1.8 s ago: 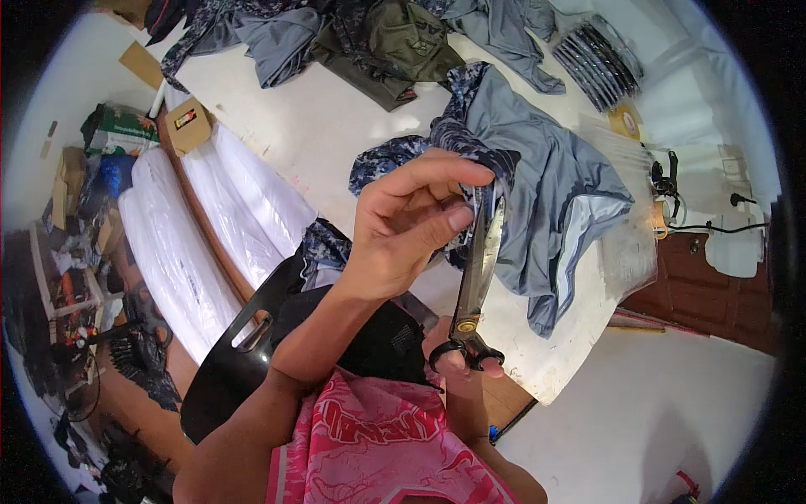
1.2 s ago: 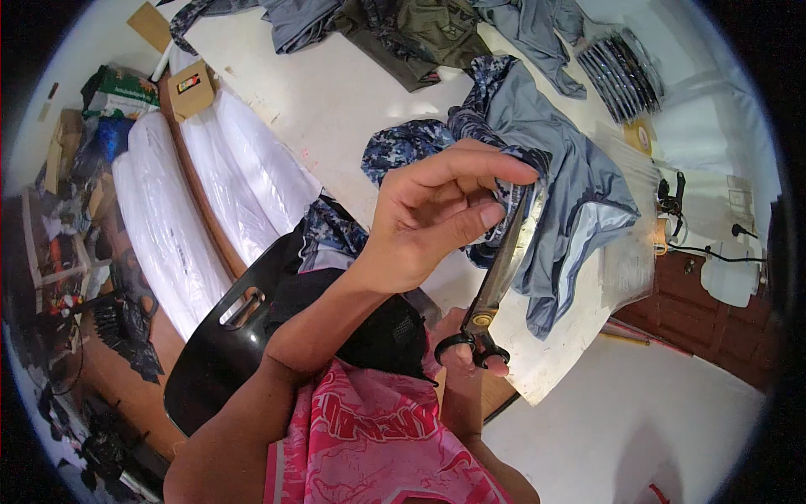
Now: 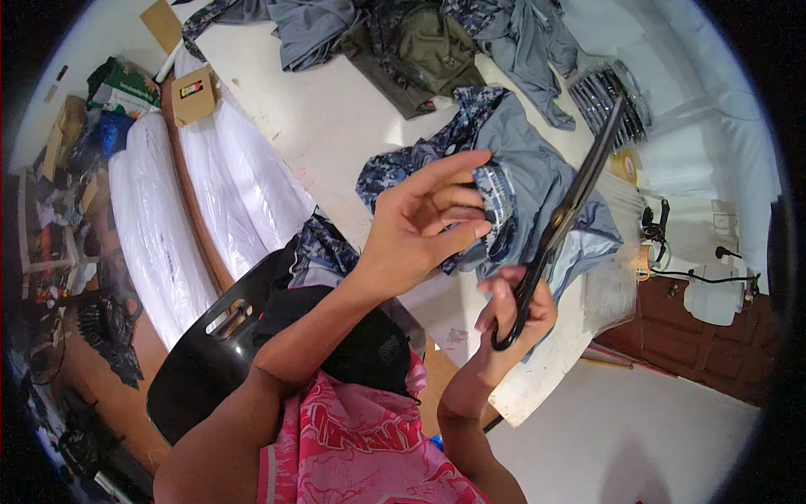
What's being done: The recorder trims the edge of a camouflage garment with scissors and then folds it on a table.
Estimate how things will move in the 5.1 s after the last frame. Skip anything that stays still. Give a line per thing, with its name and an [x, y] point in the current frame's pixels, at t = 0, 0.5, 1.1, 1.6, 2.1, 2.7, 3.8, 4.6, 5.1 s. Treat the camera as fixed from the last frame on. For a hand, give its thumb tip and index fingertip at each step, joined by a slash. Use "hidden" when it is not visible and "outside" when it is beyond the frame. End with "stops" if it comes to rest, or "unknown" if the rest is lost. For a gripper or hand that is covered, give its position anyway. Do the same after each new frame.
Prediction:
large black-handled tailor scissors: [559, 222] [611, 195] [600, 215] [596, 215] [570, 210] [550, 210] [592, 216] [593, 206] [479, 305]
grey shirt with blue camouflage sleeves: [516, 183] [524, 181] [523, 194] [524, 196] [514, 192] [527, 197] [545, 198] [533, 189] [510, 184]
left hand: [482, 233]/[482, 159] [480, 230]/[489, 174] [493, 252]/[510, 221] [485, 250]/[475, 241] [491, 223]/[463, 227] [488, 232]/[462, 243] [474, 255]/[481, 254] [470, 250]/[475, 250] [449, 188]/[459, 180]
right hand: [493, 283]/[500, 280] [509, 224]/[541, 213] [521, 247]/[540, 243] [521, 259]/[536, 249] [496, 267]/[514, 254] [486, 275]/[509, 251] [501, 268]/[531, 248] [517, 255]/[532, 249] [483, 389]/[449, 353]

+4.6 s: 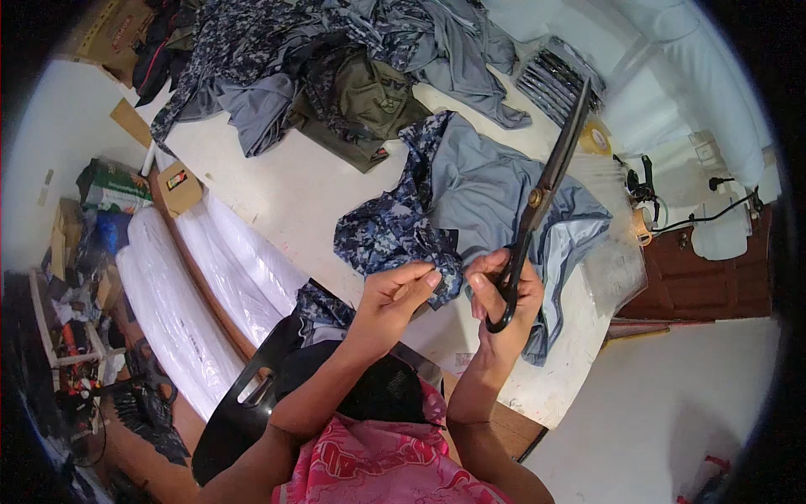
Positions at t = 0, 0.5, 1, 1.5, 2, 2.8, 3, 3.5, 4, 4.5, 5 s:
large black-handled tailor scissors: [538, 200] [461, 326] [452, 344] [445, 338] [461, 332] [439, 342] [438, 336] [453, 322] [433, 354] [436, 343] [432, 341]
grey shirt with blue camouflage sleeves: [476, 204] [444, 211] [448, 215] [458, 211] [460, 209] [454, 217] [450, 214] [443, 211] [437, 218] [432, 214] [402, 211]
left hand: [433, 279]/[441, 277] [388, 233]/[399, 221] [410, 260]/[425, 242] [407, 249]/[412, 251] [394, 252]/[387, 253] [397, 259]/[395, 258] [376, 244]/[388, 248] [373, 242]/[389, 250] [371, 250]/[393, 248] [384, 242]/[401, 255] [362, 242]/[376, 258]
right hand: [473, 273]/[488, 262] [481, 404]/[445, 376] [483, 403]/[443, 385] [476, 404]/[450, 368] [456, 396]/[453, 386] [462, 416]/[439, 379] [458, 406]/[437, 388] [449, 402]/[440, 383] [469, 423]/[429, 407] [471, 428]/[432, 396] [449, 421]/[422, 383]

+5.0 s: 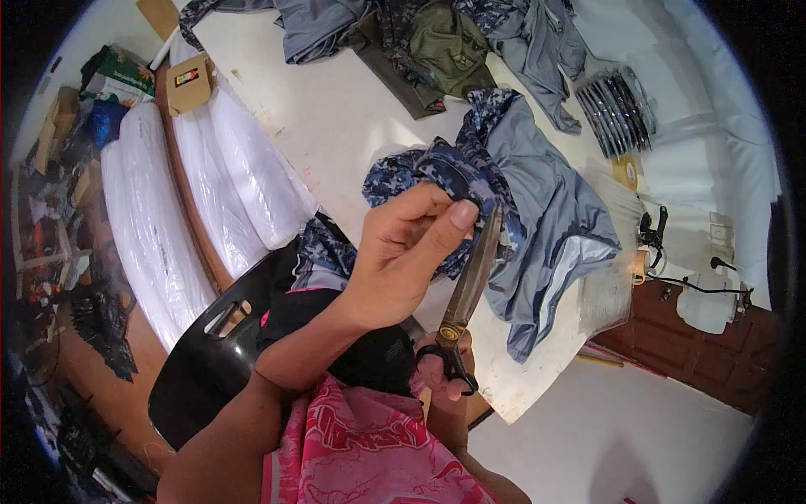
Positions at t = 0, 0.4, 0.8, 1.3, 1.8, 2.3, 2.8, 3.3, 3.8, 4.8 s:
large black-handled tailor scissors: [453, 321] [466, 318] [449, 321] [448, 334] [457, 340] [444, 336] [462, 341] [581, 252] [559, 212] [581, 233]
grey shirt with blue camouflage sleeves: [518, 195] [526, 199] [539, 208] [539, 213] [539, 209] [532, 208] [522, 209] [526, 207] [538, 209] [545, 218]
left hand: [463, 211]/[466, 232] [453, 197]/[464, 210] [455, 218]/[462, 218] [470, 243]/[476, 236] [458, 236]/[474, 229] [465, 252]/[475, 237] [462, 240]/[473, 224] [458, 248]/[448, 258] [473, 260]/[472, 213] [480, 288]/[473, 280]
right hand: [454, 406]/[431, 361] [459, 397]/[455, 357] [439, 402]/[452, 351] [433, 403]/[437, 372] [459, 403]/[444, 376] [434, 402]/[425, 372] [450, 407]/[441, 380] [469, 304]/[517, 261] [497, 271]/[504, 251] [511, 278]/[519, 262]

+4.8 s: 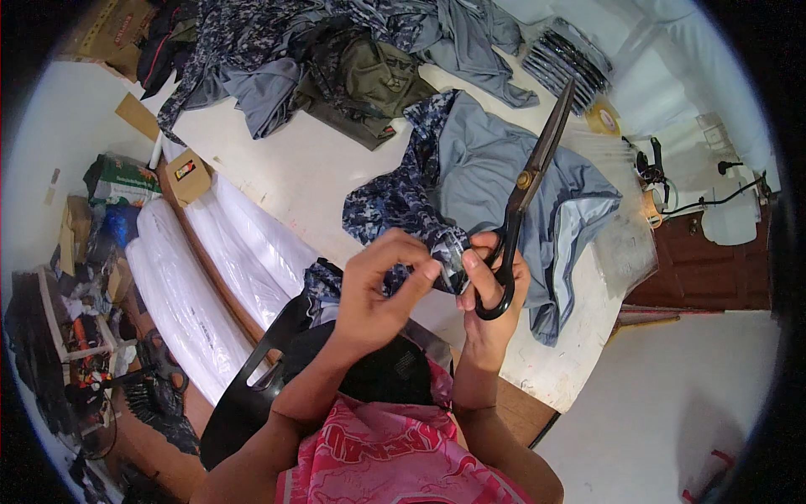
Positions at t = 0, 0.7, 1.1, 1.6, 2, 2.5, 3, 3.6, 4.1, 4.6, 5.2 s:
large black-handled tailor scissors: [524, 186] [475, 194] [461, 196] [437, 225] [487, 258] [454, 293] [457, 291] [452, 291] [455, 279] stops
grey shirt with blue camouflage sleeves: [479, 186] [497, 198] [495, 197] [490, 193] [482, 187] [474, 186] [480, 186] [472, 188] stops
left hand: [437, 272]/[427, 267] [404, 263]/[389, 248] [386, 261]/[390, 257] [398, 279]/[396, 246] [405, 243]/[396, 195] [424, 240]/[392, 166] [424, 239]/[398, 165] [413, 221]/[382, 150] [421, 227]/[391, 154] [416, 229]/[393, 159] [418, 232]/[394, 156]
right hand: [467, 254]/[476, 238] [441, 266]/[446, 240] [427, 278]/[436, 248] [415, 293]/[420, 282] [449, 307]/[460, 312] [415, 345]/[449, 341] [419, 339]/[457, 342] [416, 337]/[455, 337] [417, 328]/[456, 332] stops

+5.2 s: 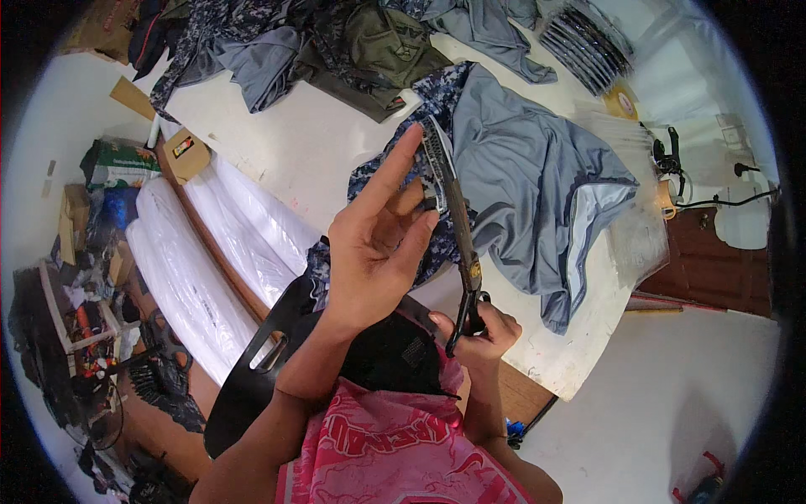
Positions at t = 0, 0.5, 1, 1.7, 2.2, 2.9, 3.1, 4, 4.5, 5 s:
large black-handled tailor scissors: [470, 265] [470, 264] [471, 262] [469, 263] [467, 265] [471, 265] [472, 264] [470, 266] [467, 267] [456, 308]
grey shirt with blue camouflage sleeves: [494, 170] [497, 170] [498, 169] [494, 168] [493, 169] [492, 173] [493, 172] [501, 170] [507, 167] [515, 164]
left hand: [436, 220]/[412, 133] [429, 217]/[414, 131] [436, 222]/[415, 137] [430, 225]/[409, 144] [419, 217]/[404, 133] [434, 231]/[413, 146] [435, 230]/[414, 146] [438, 232]/[415, 150] [435, 247]/[402, 156] [414, 276]/[339, 147]

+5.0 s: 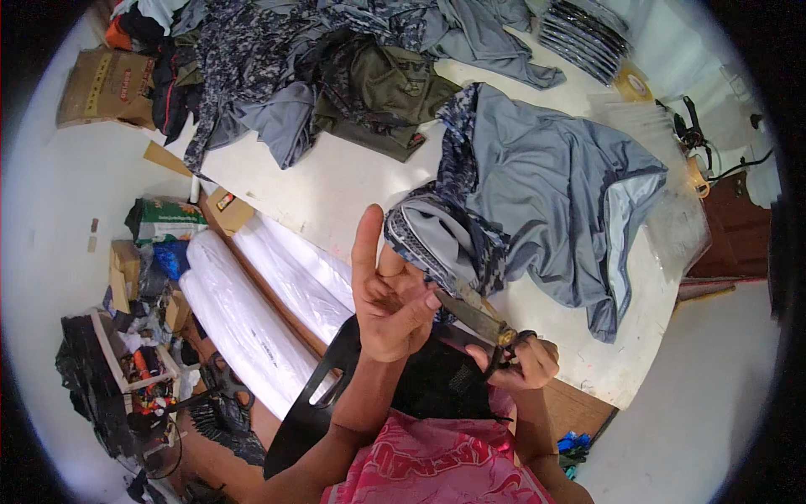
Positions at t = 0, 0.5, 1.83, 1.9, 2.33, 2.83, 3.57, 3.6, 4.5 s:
large black-handled tailor scissors: [496, 333] [500, 340] [502, 310] [503, 310] [503, 308] [500, 302] [563, 266] [567, 263] [478, 260]
grey shirt with blue camouflage sleeves: [519, 192] [517, 185] [521, 192] [523, 192] [524, 192] [524, 192] [523, 198] [525, 199] [536, 194]
left hand: [439, 313]/[354, 206] [438, 307]/[366, 200] [457, 288]/[404, 209] [458, 290]/[404, 207] [457, 286]/[407, 208] [456, 280]/[419, 208] [445, 280]/[400, 203] [440, 276]/[397, 201] [468, 269]/[486, 240]
right hand: [470, 346]/[508, 354] [474, 349]/[511, 356] [473, 339]/[510, 352] [472, 340]/[509, 352] [468, 339]/[506, 344] [467, 335]/[505, 341] [516, 324]/[523, 327] [527, 320]/[527, 321] [469, 356]/[471, 329]

